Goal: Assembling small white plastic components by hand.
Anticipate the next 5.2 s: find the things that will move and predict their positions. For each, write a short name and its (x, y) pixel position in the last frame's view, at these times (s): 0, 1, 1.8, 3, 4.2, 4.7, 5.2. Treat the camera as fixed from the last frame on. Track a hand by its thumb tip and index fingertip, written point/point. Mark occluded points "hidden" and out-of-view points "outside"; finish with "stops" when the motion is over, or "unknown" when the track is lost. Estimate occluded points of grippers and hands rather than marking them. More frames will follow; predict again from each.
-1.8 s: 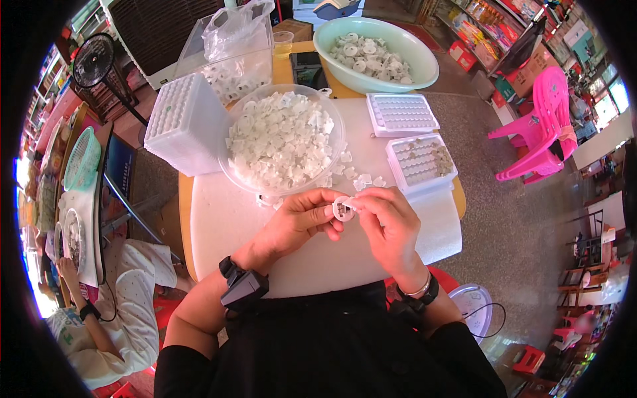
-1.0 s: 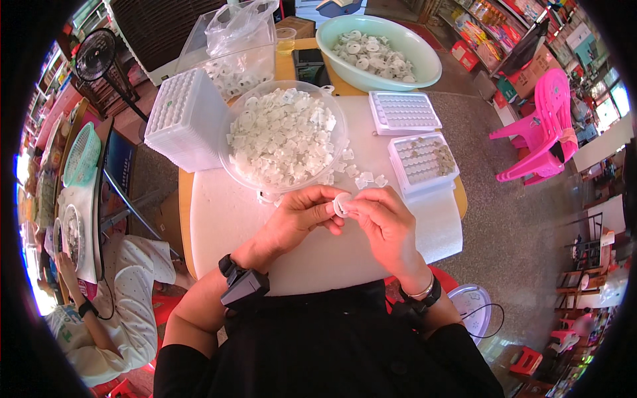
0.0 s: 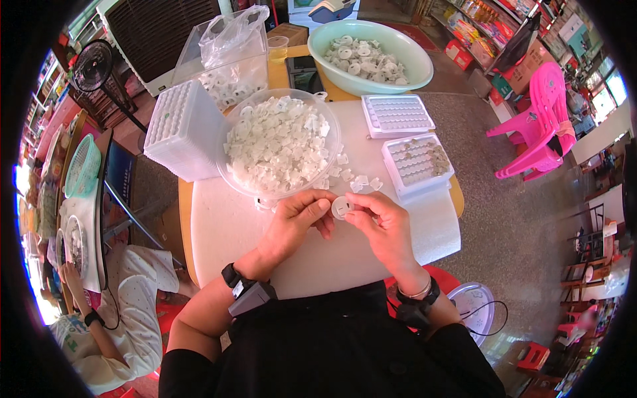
round white plastic housing: (262, 204) (262, 204) (262, 204) (344, 205) (331, 201) stops
left hand: (329, 207)/(336, 198) (334, 215)/(336, 209) (342, 220)/(348, 209) (330, 201)/(345, 191) (321, 202)/(335, 194) (319, 201)/(336, 197) (322, 199)/(340, 195)
right hand: (351, 216)/(347, 197) (344, 213)/(347, 209) (339, 109)/(332, 99) (347, 209)/(352, 192) (350, 204)/(348, 209) (410, 154)/(411, 153) (349, 205)/(347, 200)

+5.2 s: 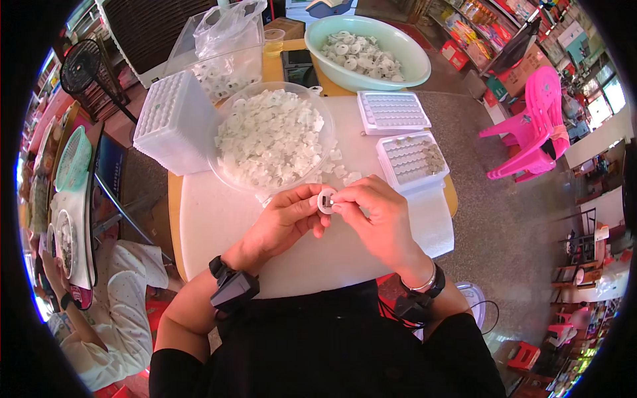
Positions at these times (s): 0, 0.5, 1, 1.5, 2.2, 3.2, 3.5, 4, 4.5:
round white plastic housing: (326, 201) (330, 220) (335, 218) (330, 199) (332, 209) (329, 216) (331, 219) (331, 205) (331, 205)
tiny silver button battery: (330, 202) (332, 220) (335, 221) (329, 201) hidden hidden hidden hidden hidden
tiny silver button battery: hidden hidden hidden (351, 184) (333, 210) hidden hidden hidden hidden
left hand: (315, 196)/(333, 192) (327, 215)/(341, 211) (328, 214)/(341, 213) (319, 196)/(333, 192) (324, 204)/(339, 204) (325, 209)/(339, 209) (326, 212)/(340, 211) (321, 200)/(337, 198) (325, 199)/(339, 199)
right hand: (342, 203)/(341, 198) (335, 219)/(336, 204) (406, 140)/(405, 138) (359, 191)/(360, 187) (342, 211)/(342, 205) (334, 217)/(331, 209) (338, 216)/(334, 211) (333, 219)/(333, 201) (334, 215)/(335, 203)

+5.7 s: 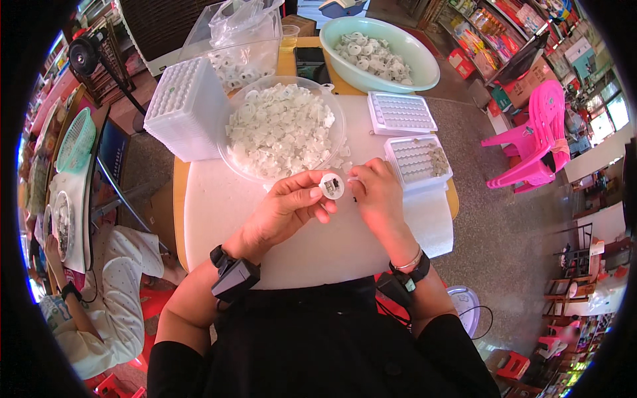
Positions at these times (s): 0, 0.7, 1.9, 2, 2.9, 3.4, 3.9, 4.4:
round white plastic housing: (331, 186) (324, 184) (338, 201) (338, 202) (341, 205) (338, 200) (333, 201) (331, 196)
small translucent plastic cover: (352, 179) (341, 209) (344, 201) (342, 201) (341, 204) (338, 199) (333, 200) (331, 195)
left hand: (318, 190)/(333, 177) (311, 184)/(330, 176) (328, 201)/(342, 190) (329, 202)/(343, 192) (335, 208)/(347, 200) (335, 203)/(340, 194) (331, 205)/(329, 199) (326, 202)/(325, 196)
right hand: (357, 182)/(356, 174) (353, 211)/(350, 204) (359, 209)/(356, 202) (356, 208)/(354, 201) (352, 209)/(353, 199) (349, 207)/(351, 193) (340, 203)/(340, 200) (340, 198)/(339, 199)

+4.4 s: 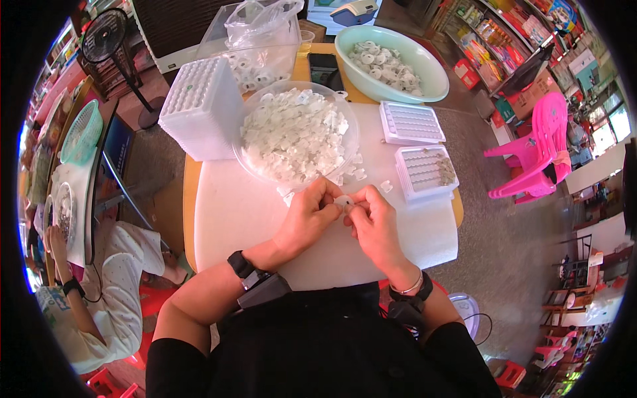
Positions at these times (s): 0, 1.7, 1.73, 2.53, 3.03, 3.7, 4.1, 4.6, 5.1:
small translucent plastic cover: (289, 198) (289, 198) (287, 201) (342, 201) (341, 202) (341, 202) (341, 202) hidden hidden
thin clear plastic bag: (261, 26) (261, 26) (261, 26) (261, 26) (266, 26) (267, 9) (338, 48) (380, 127) (371, 141)
left hand: (338, 207)/(337, 201) (359, 237)/(364, 227) (360, 240)/(365, 229) (353, 244)/(358, 235) (264, 30)/(256, 17) outside (352, 178)/(356, 164) (317, 110)/(307, 102) (353, 196)/(356, 171)
right hand: (352, 204)/(350, 204) (302, 192)/(294, 187) (300, 197)/(290, 191) (352, 199)/(346, 190) (339, 185)/(336, 177) (359, 179)/(357, 163) (350, 166)/(412, 113) (420, 163)/(421, 139) (376, 188)/(380, 150)

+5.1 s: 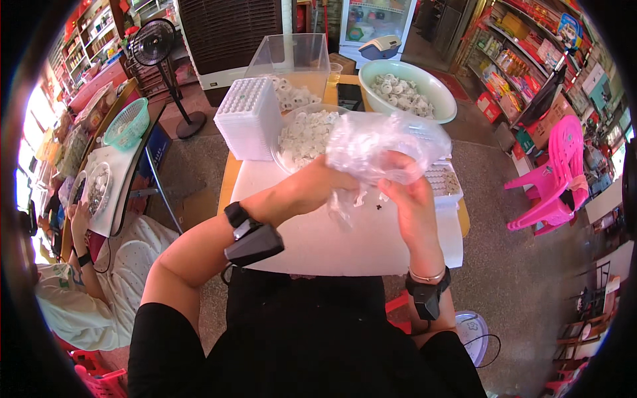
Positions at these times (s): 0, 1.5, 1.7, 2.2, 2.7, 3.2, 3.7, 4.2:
thin clear plastic bag: (383, 151) (332, 204) (321, 203) (328, 236) (327, 203) (341, 183) (353, 186) (338, 184)
left hand: (363, 187)/(369, 171) (326, 200)/(341, 182) (316, 193)/(333, 173) (311, 247)/(352, 212) (334, 201)/(347, 181) (338, 211)/(335, 173) (305, 176)/(311, 167) (311, 160)/(317, 162)
right hand: (382, 182)/(387, 154) (348, 200)/(347, 190) (354, 199)/(346, 183) (359, 183)/(353, 175) (359, 195)/(355, 184) (357, 208)/(370, 180) (404, 183)/(401, 176) (373, 193)/(377, 183)

